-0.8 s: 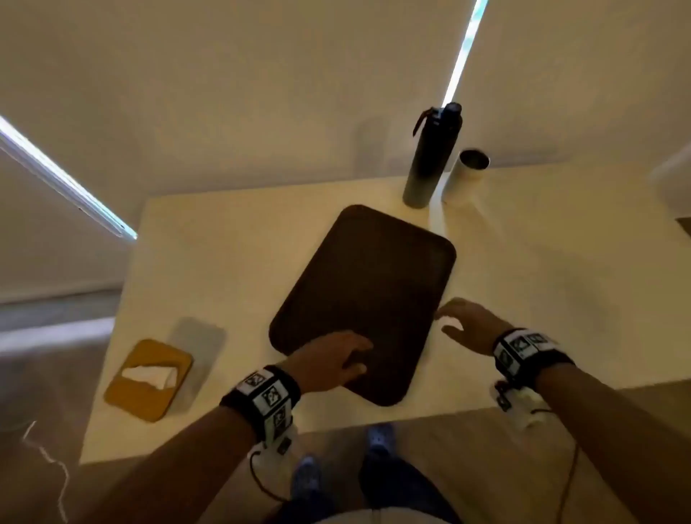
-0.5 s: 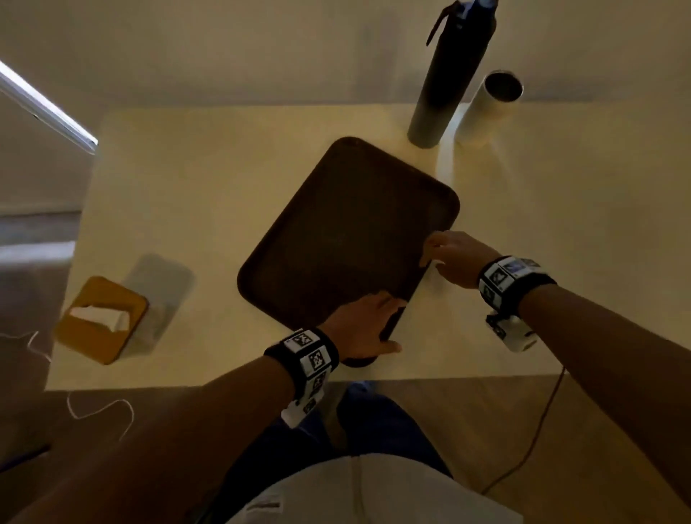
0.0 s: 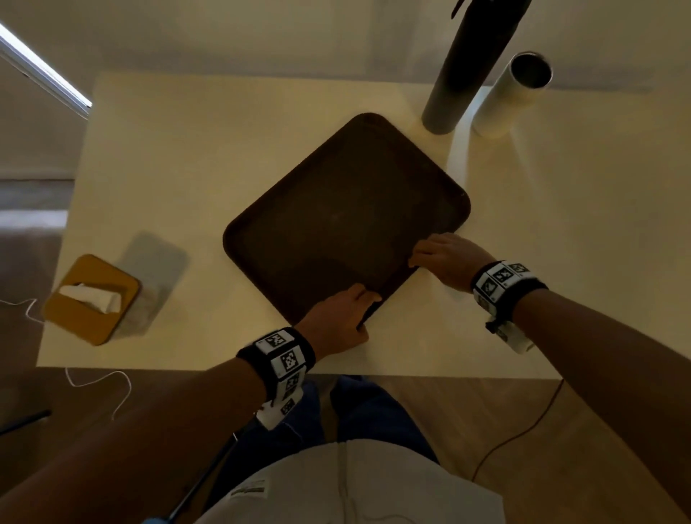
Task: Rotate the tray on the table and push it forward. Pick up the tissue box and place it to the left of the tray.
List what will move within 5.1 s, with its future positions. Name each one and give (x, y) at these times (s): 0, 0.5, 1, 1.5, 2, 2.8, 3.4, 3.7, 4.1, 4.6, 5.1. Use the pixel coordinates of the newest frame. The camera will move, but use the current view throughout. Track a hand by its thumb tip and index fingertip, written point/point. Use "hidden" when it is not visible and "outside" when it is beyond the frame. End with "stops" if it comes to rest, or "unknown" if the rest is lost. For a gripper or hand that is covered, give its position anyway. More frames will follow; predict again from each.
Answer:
dark brown tray: (348, 229) (308, 215) (310, 213) (306, 196) (302, 156) stops
tissue box with wooden lid: (92, 299) (92, 299) (92, 299) (92, 299) (92, 299) (92, 299) (92, 299) (96, 300) (84, 261) (106, 110) (122, 97)
left hand: (364, 329)/(375, 298) (255, 304)/(268, 284) (245, 295)/(201, 245) (238, 271)/(198, 227) (232, 226)/(197, 184) (170, 249)/(145, 208) (63, 356)/(64, 266) (70, 342)/(78, 268) (59, 298)/(69, 227) (89, 149)/(94, 94) (101, 127)/(110, 83)
right hand: (434, 267)/(413, 263) (343, 293)/(335, 285) (384, 285)/(426, 237) (378, 274)/(411, 234) (370, 231)/(401, 194) (335, 228)/(353, 188) (143, 333)/(141, 270) (117, 332)/(132, 275) (106, 293)/(123, 237) (123, 144)/(141, 99) (135, 128)/(156, 92)

